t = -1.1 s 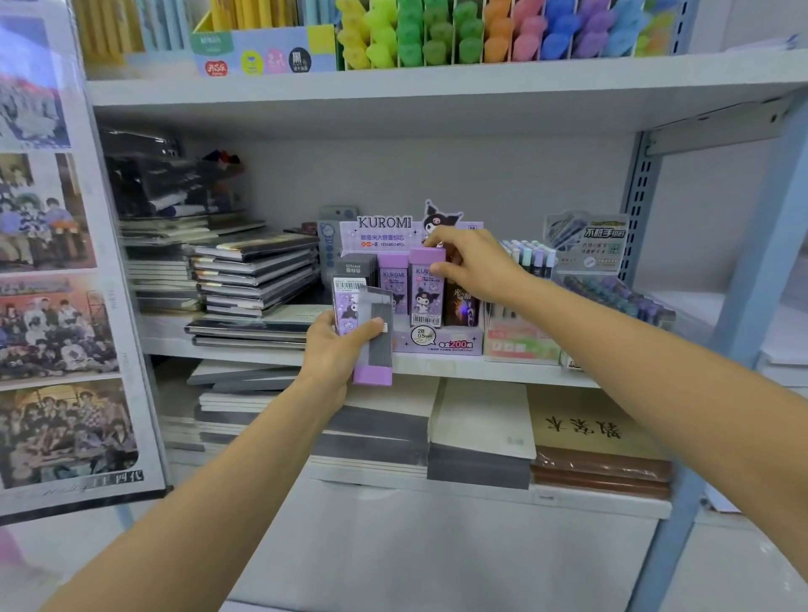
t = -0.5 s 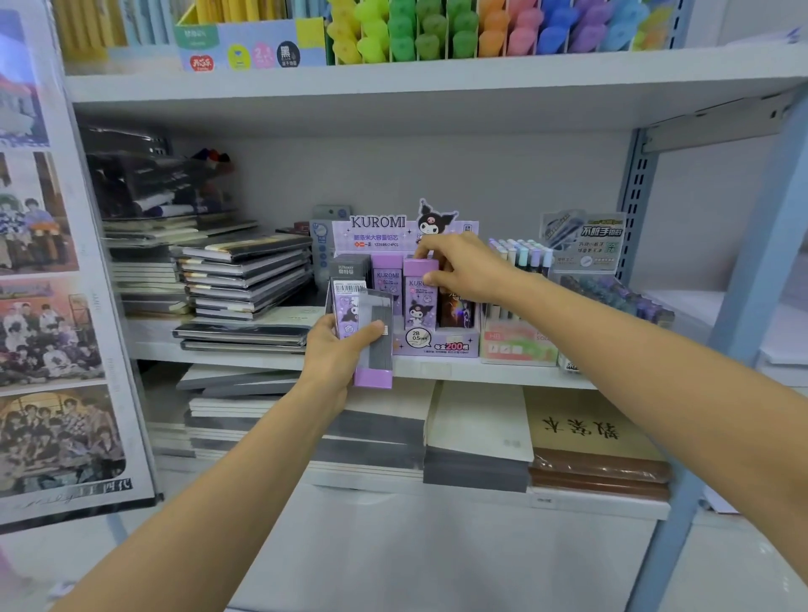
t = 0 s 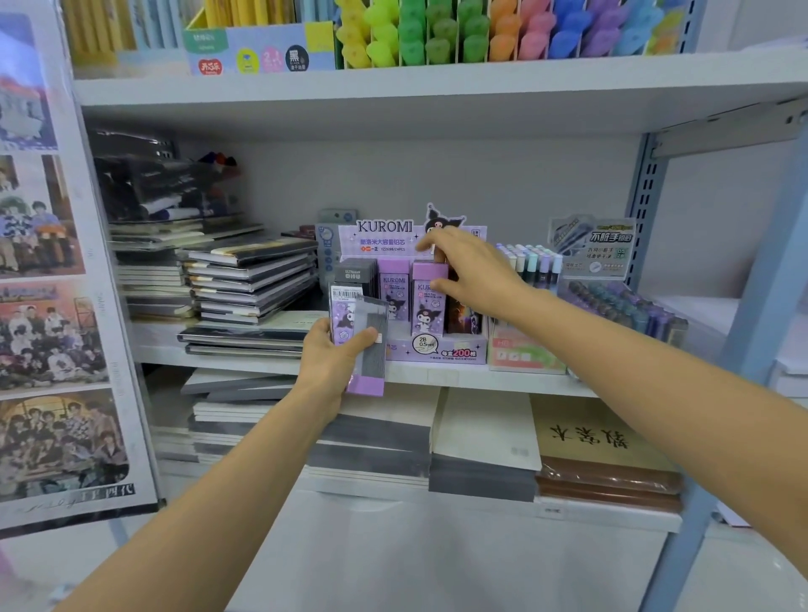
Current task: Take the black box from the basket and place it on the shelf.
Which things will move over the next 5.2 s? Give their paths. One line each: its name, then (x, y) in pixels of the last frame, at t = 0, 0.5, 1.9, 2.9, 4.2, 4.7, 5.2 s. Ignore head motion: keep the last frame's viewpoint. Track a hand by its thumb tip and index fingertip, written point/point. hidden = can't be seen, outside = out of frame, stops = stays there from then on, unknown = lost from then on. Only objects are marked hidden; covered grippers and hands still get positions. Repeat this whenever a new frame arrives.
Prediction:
purple Kuromi box: (369, 348) (391, 343) (400, 281) (393, 288) (393, 310) hidden hidden
purple Kuromi box: (343, 319) (364, 310) (346, 297) (334, 314) (356, 302) (389, 310) (395, 272)
left hand: (378, 330)/(362, 322) (403, 325)/(386, 309) (377, 296)/(363, 285) (345, 316)/(339, 303) (364, 315)/(351, 295) (375, 295)/(355, 272) (377, 373)/(374, 325)
right hand: (428, 283)/(421, 255) (399, 295)/(397, 270) (394, 241)/(388, 228) (386, 263)/(386, 252) (375, 269)/(369, 256) (383, 258)/(378, 231) (393, 232)/(389, 224)

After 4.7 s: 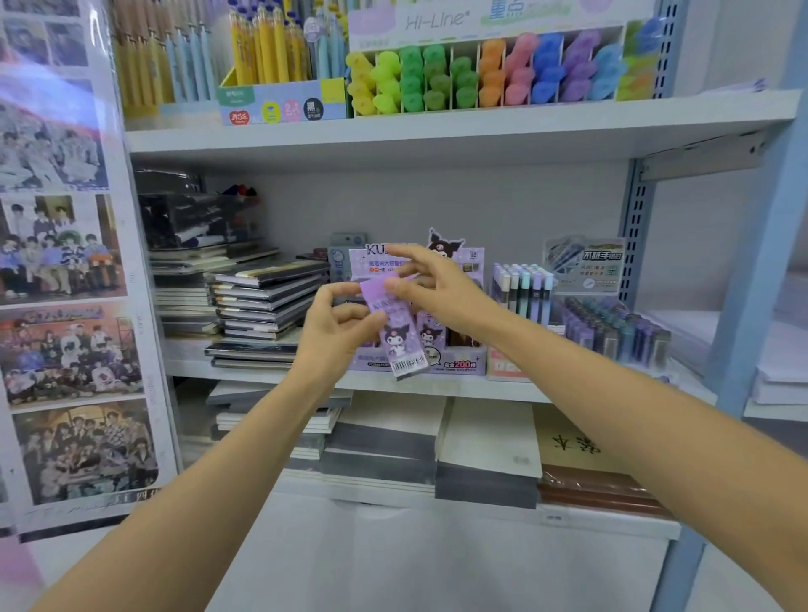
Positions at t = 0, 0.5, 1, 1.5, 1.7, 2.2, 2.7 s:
purple Kuromi box: (395, 326) (401, 291) (399, 308) (402, 311) (402, 311) (402, 311) hidden
left hand: (382, 311)/(364, 291) (385, 383)/(382, 339) (381, 387)/(382, 341) (371, 345)/(369, 311) (386, 304)/(380, 269) (408, 296)/(401, 273) (449, 308)/(449, 274)
right hand: (388, 279)/(384, 255) (398, 255)/(394, 248) (392, 275)/(390, 271) (398, 287)/(398, 256) (404, 297)/(415, 273) (435, 299)/(453, 259) (484, 280)/(501, 258)

